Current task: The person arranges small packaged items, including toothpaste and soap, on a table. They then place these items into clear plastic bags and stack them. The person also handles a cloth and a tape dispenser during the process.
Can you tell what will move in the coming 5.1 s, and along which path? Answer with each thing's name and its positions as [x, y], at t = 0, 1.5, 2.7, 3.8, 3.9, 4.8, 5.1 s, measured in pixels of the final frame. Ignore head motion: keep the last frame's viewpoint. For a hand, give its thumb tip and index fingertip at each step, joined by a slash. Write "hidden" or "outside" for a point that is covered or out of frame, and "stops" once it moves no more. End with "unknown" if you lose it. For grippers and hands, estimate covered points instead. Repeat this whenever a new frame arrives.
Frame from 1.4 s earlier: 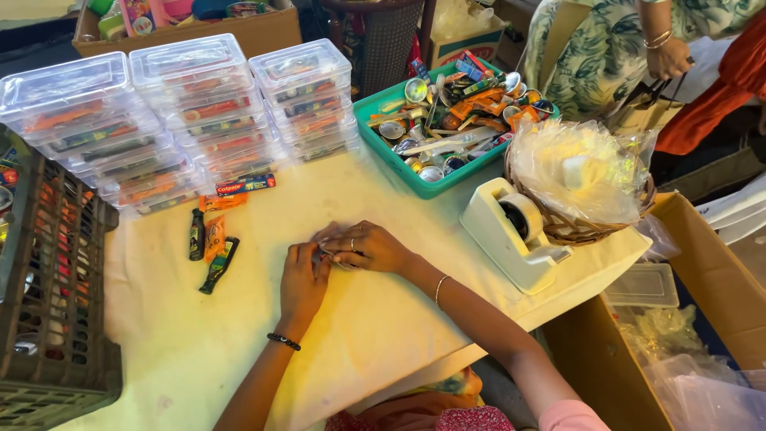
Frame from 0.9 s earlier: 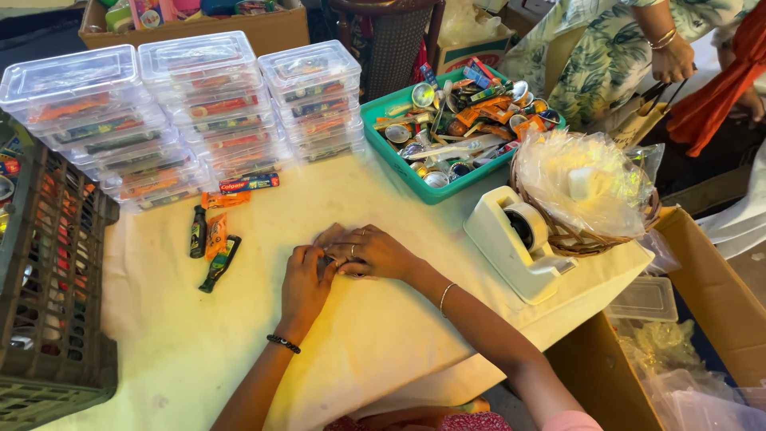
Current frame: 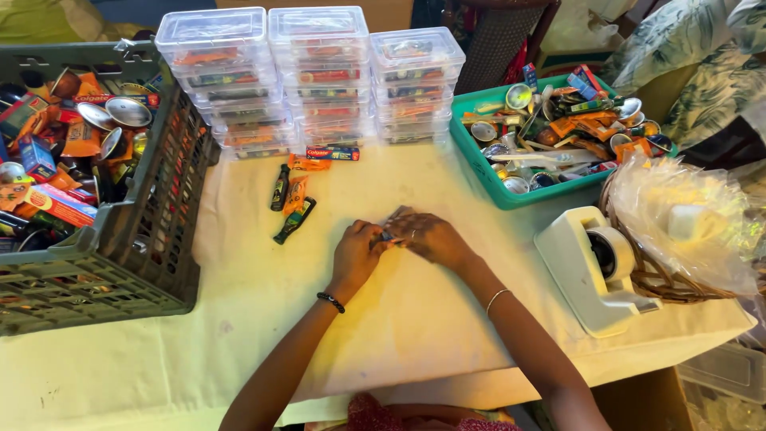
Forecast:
small pinkish-brown cloth: [400, 217] [405, 211] [415, 202] [402, 235] [405, 232] [398, 250] [407, 237]
mini Colgate toothpaste box: [385, 237] [409, 232] [400, 226] [388, 232] [391, 231] stops
left hand: [390, 246]/[380, 235] [397, 251]/[390, 235] [392, 240]/[387, 217] [390, 235]/[386, 218] [395, 240]/[390, 219] [396, 251]/[388, 200] [393, 246]/[379, 193]
right hand: [405, 245]/[390, 229] [396, 249]/[391, 227] [430, 224]/[415, 201] [404, 249]/[395, 225] [409, 246]/[396, 223] [398, 262]/[392, 219] [426, 241]/[401, 222]

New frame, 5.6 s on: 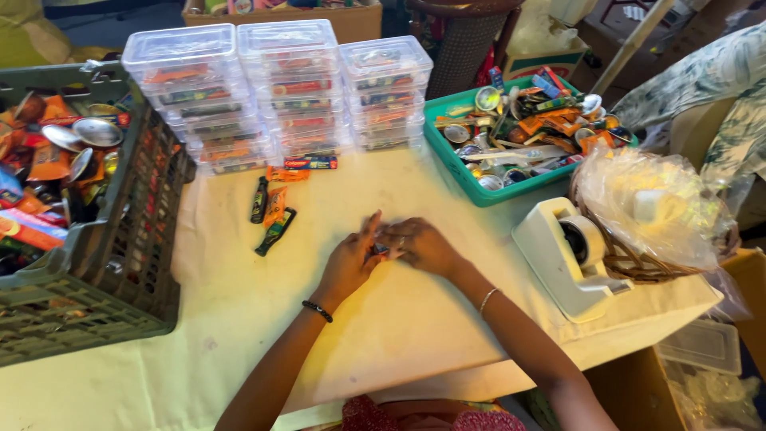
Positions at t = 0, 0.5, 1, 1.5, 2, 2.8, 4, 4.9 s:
small pinkish-brown cloth: [390, 238] [410, 228] [420, 196] [389, 229] [371, 251] [388, 234] [392, 234] [399, 232]
mini Colgate toothpaste box: [379, 249] [388, 229] [428, 178] stops
small dark green bottle: [275, 231] [275, 231] [298, 217] [366, 240] [378, 231] [365, 239] [375, 236] [379, 237]
left hand: [382, 256]/[369, 208] [369, 244]/[359, 201] [298, 229]/[286, 206] [371, 253]/[369, 224] [370, 258]/[363, 216] [364, 249]/[364, 232] [362, 238]/[353, 228] [375, 253]/[373, 229]
right hand: [396, 256]/[377, 237] [414, 243]/[393, 217] [435, 204]/[428, 190] [400, 236]/[388, 213] [377, 263]/[365, 248] [389, 250]/[375, 230] [399, 240]/[385, 223] [400, 242]/[387, 222]

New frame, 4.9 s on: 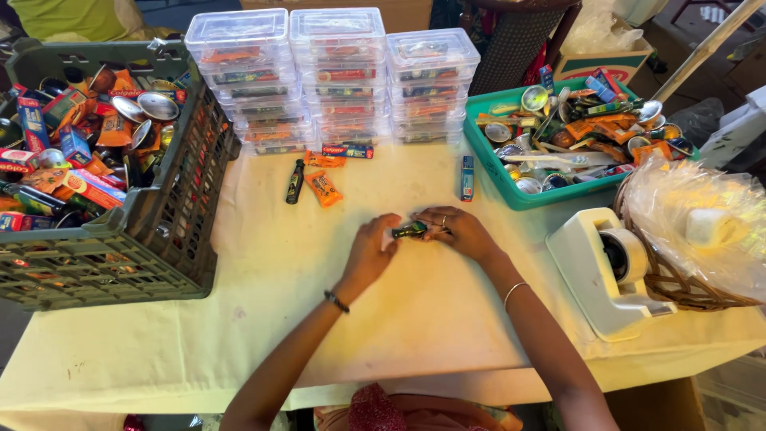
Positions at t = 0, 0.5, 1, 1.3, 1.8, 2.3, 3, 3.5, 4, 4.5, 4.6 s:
small pinkish-brown cloth: [429, 227] [427, 226] [447, 195] [450, 202] [423, 217] [402, 225] [408, 210] [421, 209] [436, 196] stops
small dark green bottle: [409, 230] [405, 227] [445, 183] [450, 182] [448, 190] stops
orange sachet: [323, 188] [323, 188] [323, 188] [327, 186] [332, 184] [412, 220] [404, 238] [409, 232] [411, 233] stops
right hand: [429, 237]/[418, 216] [420, 241]/[411, 217] [454, 204]/[443, 196] [459, 215]/[444, 208] [441, 230]/[415, 213] [413, 236]/[404, 221] [434, 231]/[420, 222] [434, 228]/[419, 213] [450, 214]/[443, 198] stops

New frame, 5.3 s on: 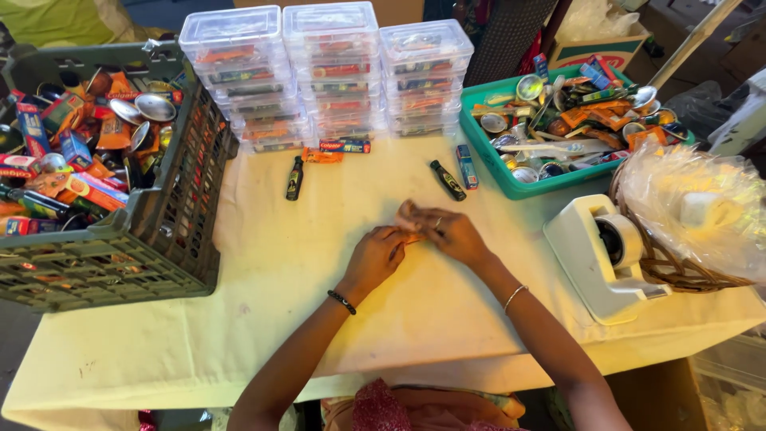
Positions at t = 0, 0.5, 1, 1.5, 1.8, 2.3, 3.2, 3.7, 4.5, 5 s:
small pinkish-brown cloth: [408, 215] [402, 222] [402, 221] [436, 209] [405, 224] [424, 210] [416, 209] [424, 209] [451, 194] [404, 227]
orange sachet: [410, 238] [403, 238] [405, 241] [418, 231] [402, 240] [414, 229] [425, 226] [432, 224] [463, 210] [485, 200]
mini Colgate toothpaste box: [345, 145] [345, 145] [345, 145] [345, 145] [345, 145] [345, 145] [345, 145] [350, 145] [391, 167] [398, 227]
left hand: [401, 245]/[405, 238] [402, 245]/[405, 241] [409, 252]/[408, 240] [414, 246]/[406, 225] [407, 242]/[396, 201] [407, 239]/[395, 217] [409, 240]/[407, 232] [346, 165]/[342, 145] [366, 184]/[368, 169] [403, 238]/[397, 197]
right hand: [425, 224]/[416, 214] [415, 238]/[407, 229] [415, 237]/[406, 227] [441, 217]/[437, 207] [411, 237]/[399, 222] [438, 217]/[426, 205] [428, 218]/[422, 202] [441, 218]/[427, 204] [463, 203]/[456, 188] [417, 238]/[404, 226]

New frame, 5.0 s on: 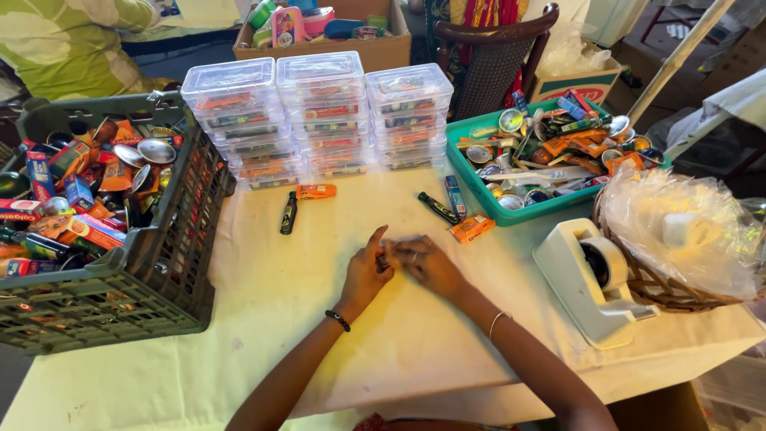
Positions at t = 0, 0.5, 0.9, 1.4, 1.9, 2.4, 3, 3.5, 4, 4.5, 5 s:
small pinkish-brown cloth: [394, 254] [386, 249] [415, 225] [385, 253] [399, 237] [409, 231] [416, 227] [402, 234] [432, 234] [380, 251] [454, 222]
mini Colgate toothpaste box: [384, 255] [405, 239] [398, 247] [409, 242] [389, 256] [398, 250] [403, 247] [394, 255] [395, 243] [387, 213] [455, 189]
left hand: [394, 265]/[385, 226] [390, 266]/[376, 221] [392, 256]/[386, 247] [393, 267]/[386, 237] [397, 266]/[382, 234] [396, 259]/[383, 247] [393, 256]/[384, 256] [394, 262]/[384, 252] [389, 253]/[382, 242] [388, 250]/[393, 251] [315, 228]/[295, 213]
right hand: [408, 264]/[393, 253] [403, 265]/[386, 256] [425, 237]/[417, 224] [398, 263]/[390, 254] [413, 247]/[405, 238] [421, 237]/[414, 226] [427, 236]/[420, 224] [416, 245]/[408, 234] [420, 236]/[422, 226] [396, 256]/[380, 243] [458, 220]/[449, 208]

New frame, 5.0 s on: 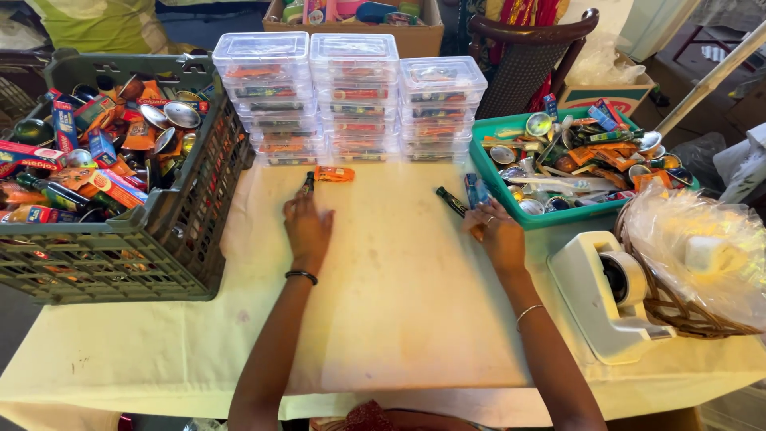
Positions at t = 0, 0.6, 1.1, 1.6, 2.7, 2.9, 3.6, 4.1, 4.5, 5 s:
small pinkish-brown cloth: [475, 225] [444, 223] [414, 246] [407, 255] [415, 237] [409, 245] [425, 248] [421, 256] [482, 207] [462, 236]
mini Colgate toothpaste box: [481, 192] [495, 200] stops
small dark green bottle: [306, 186] [409, 240] [403, 254] [418, 244] [419, 238] [404, 246] [417, 253] [408, 246] [439, 223] [476, 195]
orange sachet: [335, 174] [335, 174] [335, 174] [335, 174] [335, 174] [335, 174] [335, 174] [335, 174] [342, 180] [390, 210]
left hand: [334, 212]/[316, 194] [398, 260]/[398, 238] [411, 267]/[396, 214] [410, 267]/[397, 214] [405, 249]/[399, 217] [400, 244]/[397, 225] [412, 262]/[411, 243] [404, 250]/[407, 234] [349, 212]/[330, 187] [372, 212]/[375, 210]
right hand: [479, 223]/[472, 210] [459, 228]/[450, 215] [422, 258]/[412, 252] [414, 256]/[407, 246] [421, 251]/[414, 239] [411, 265]/[405, 236] [418, 246]/[430, 252] [415, 255]/[426, 244] [484, 222]/[492, 193] [469, 224]/[465, 208]

